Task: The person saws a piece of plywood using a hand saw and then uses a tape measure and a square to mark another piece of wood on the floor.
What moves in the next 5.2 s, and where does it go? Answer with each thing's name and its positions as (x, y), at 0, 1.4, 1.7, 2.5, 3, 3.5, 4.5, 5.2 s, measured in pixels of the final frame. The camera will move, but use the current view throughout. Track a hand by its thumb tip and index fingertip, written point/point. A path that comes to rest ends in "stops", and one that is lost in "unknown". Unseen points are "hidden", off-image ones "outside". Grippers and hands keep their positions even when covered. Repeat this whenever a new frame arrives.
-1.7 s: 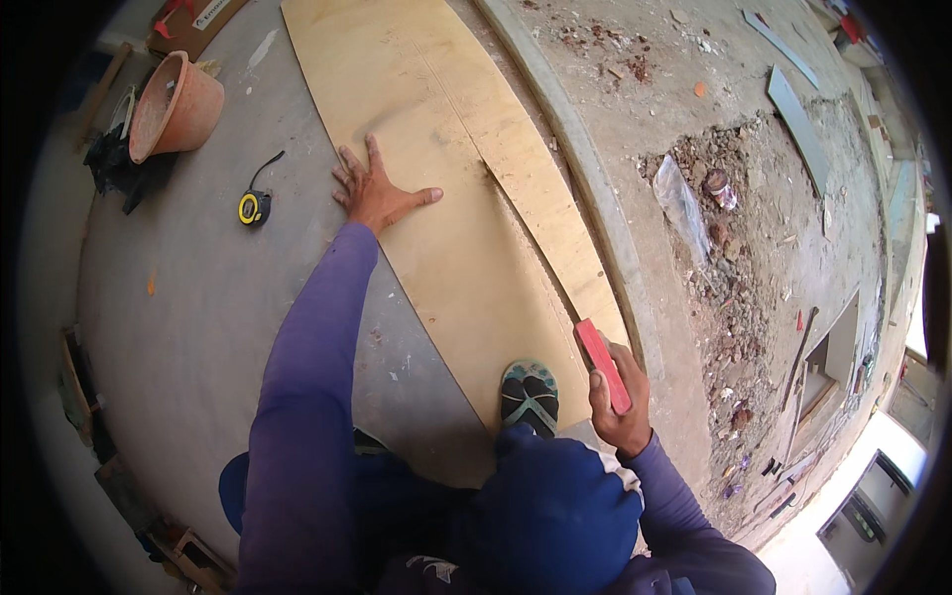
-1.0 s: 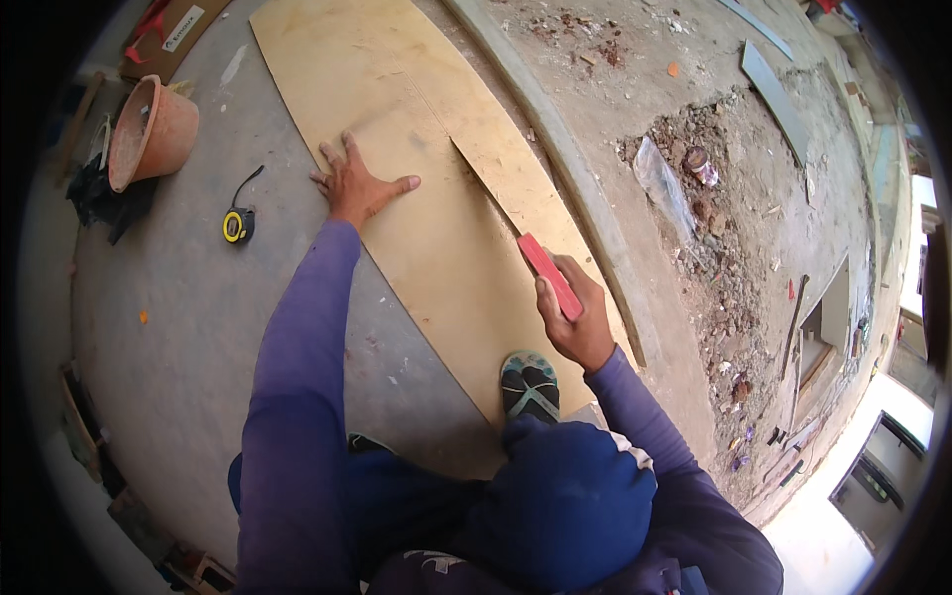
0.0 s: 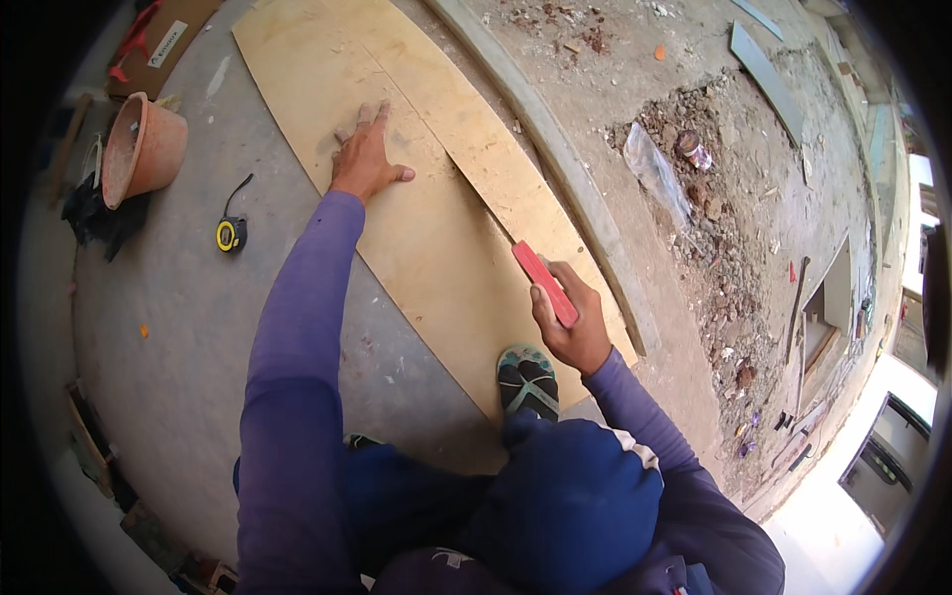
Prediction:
hand saw with red handle: (516, 247) (581, 352) (515, 254) (590, 376) (592, 382) (589, 384) (595, 394) (570, 343)
left hand: (403, 176)/(385, 103) (392, 173)/(406, 113) (399, 170)/(412, 110) (392, 168)/(413, 108) (392, 168)/(415, 108) (391, 167)/(414, 111) (390, 163)/(414, 111) (401, 228)/(355, 199)
right hand: (537, 293)/(543, 268) (600, 401)/(604, 372) (535, 311)/(542, 287) (608, 420)/(615, 393) (609, 429)/(616, 404) (605, 432)/(612, 404) (613, 440)/(620, 419) (583, 389)/(590, 369)

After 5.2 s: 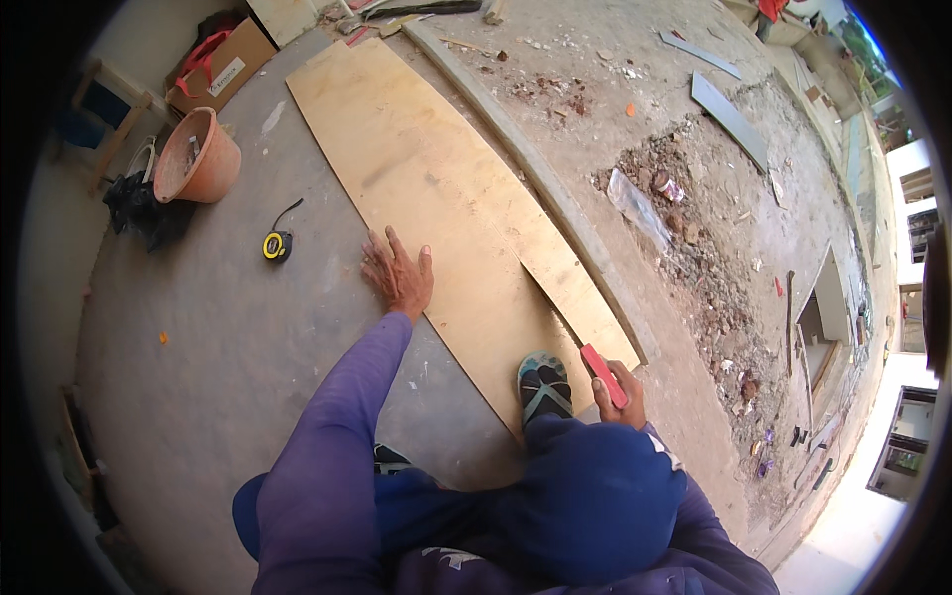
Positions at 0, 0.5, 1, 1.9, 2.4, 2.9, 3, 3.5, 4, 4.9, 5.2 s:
hand saw with red handle: (579, 342) (528, 276) (506, 249) (560, 305) (514, 242) (508, 236) (531, 268) (535, 271) (537, 277) (527, 257) (587, 344)
left hand: (431, 255)/(394, 227) (408, 238)/(383, 212) (472, 268)/(435, 238) (475, 272)/(440, 239) (523, 340)/(491, 280) stops
right hand: (594, 381)/(599, 366) (537, 306)/(544, 298) (515, 281)/(522, 269) (581, 340)/(581, 320) (532, 280)/(537, 259) (524, 275)/(528, 253) (550, 306)/(552, 284) (552, 310)/(555, 289) (555, 318)/(559, 296) (550, 302)/(554, 284) (613, 389)/(615, 367)

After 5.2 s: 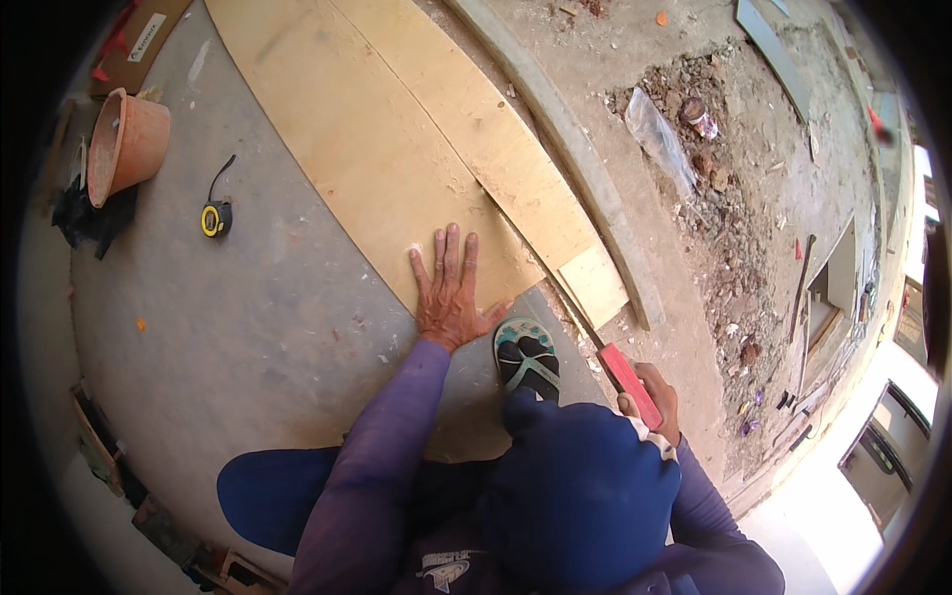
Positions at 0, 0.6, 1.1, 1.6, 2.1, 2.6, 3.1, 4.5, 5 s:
hand saw with red handle: (586, 324) (572, 308) (579, 321) (589, 333) (596, 343) (601, 350) (607, 359) (569, 293) (684, 181)
right hand: (609, 385)/(616, 358) (595, 369)/(603, 342) (600, 385)/(607, 361) (610, 386)/(617, 359) (616, 393)/(621, 365) (618, 400)/(625, 375) (629, 414)/(633, 389) (586, 344)/(590, 334) (648, 230)/(678, 210)

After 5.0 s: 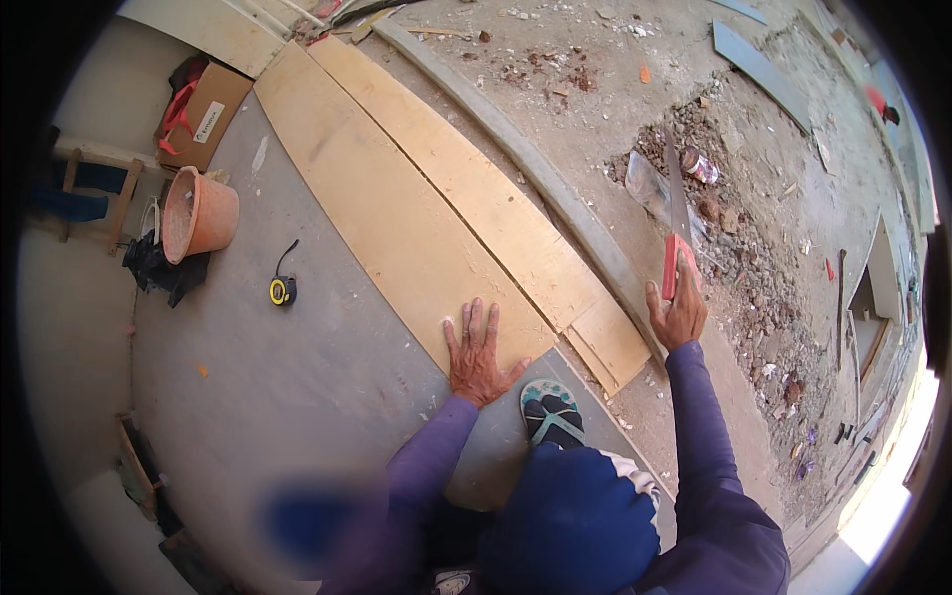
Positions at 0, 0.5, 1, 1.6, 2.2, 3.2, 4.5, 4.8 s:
wide plywood board: (390, 220) (376, 214) (385, 209) (399, 170) (384, 178) (415, 200) (370, 159) (370, 159)
left hand: (525, 360)/(492, 305) (451, 294)/(440, 274) (354, 249)/(347, 261) (392, 162)/(394, 171) (394, 209)/(400, 220) (410, 238)/(410, 256) (334, 282)/(329, 280) (305, 297)/(281, 276)
right hand: (652, 285)/(679, 259) (540, 310)/(551, 283) (538, 288)/(544, 296) (594, 278)/(598, 283) (555, 328)/(576, 300) (596, 416)/(605, 415) (404, 341)/(409, 325) (402, 346)/(396, 332)

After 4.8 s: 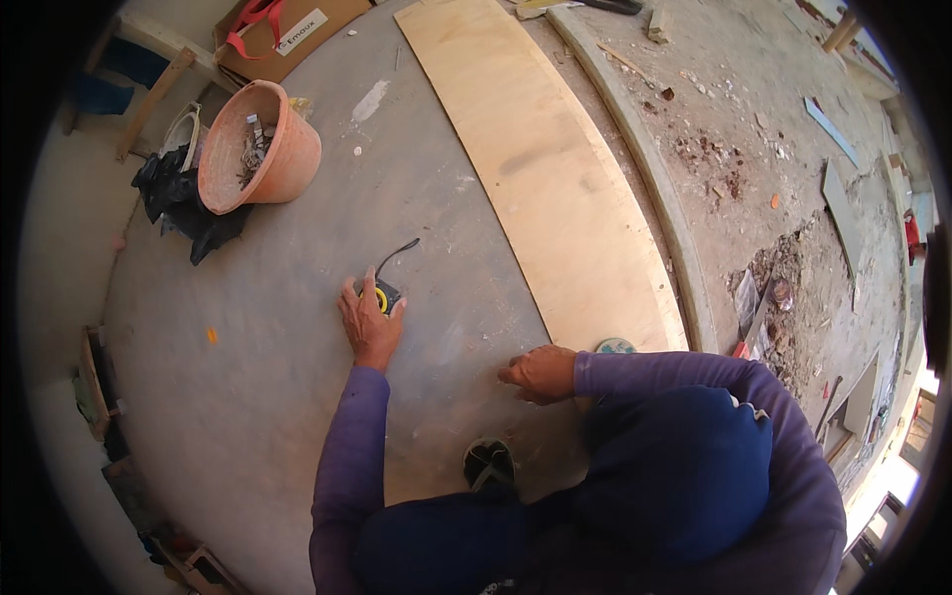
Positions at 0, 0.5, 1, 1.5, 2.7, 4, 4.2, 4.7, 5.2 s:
yellow and black tape measure: (381, 299) (483, 329) (621, 202) (507, 136) (459, 111) (445, 103) (450, 98) (494, 125) (516, 163)
left hand: (396, 304)/(369, 271) (492, 323)/(468, 287) (626, 218)/(606, 206) (514, 146)/(500, 130) (471, 134)/(461, 102) (455, 127)/(445, 105) (461, 120)/(450, 97) (509, 130)/(492, 142) (510, 201)/(508, 161)
right hand: (520, 397)/(511, 378) (608, 205)/(611, 198) (649, 213)/(652, 212) (725, 220)/(728, 224) (644, 222)/(660, 221) (674, 317)/(680, 316) (677, 289)/(688, 286) (543, 149)/(550, 161) (520, 169)/(524, 189)

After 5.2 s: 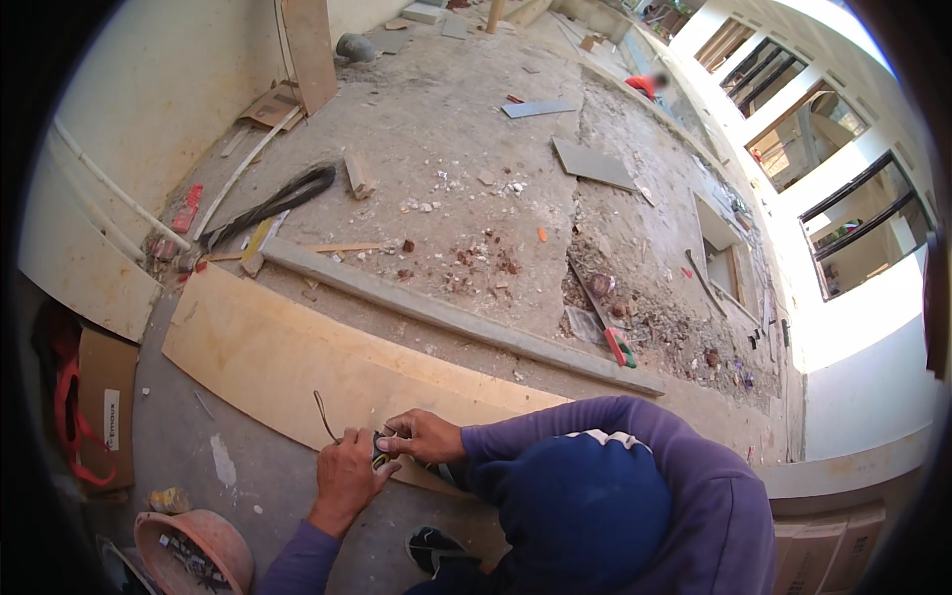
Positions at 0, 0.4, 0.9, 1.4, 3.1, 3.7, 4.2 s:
yellow and black tape measure: (378, 449) (375, 452) (378, 475) (355, 479) (176, 388) stops
left hand: (397, 470)/(369, 447) (396, 467)/(374, 443) (363, 461)/(378, 439) (376, 455)/(361, 475) (176, 359)/(173, 366) stops
right hand: (381, 445)/(392, 448) (381, 442)/(388, 435) (380, 455)/(383, 444) (372, 416)/(388, 417) (386, 429)/(405, 433) (368, 426)/(364, 427) (265, 299)/(264, 307)

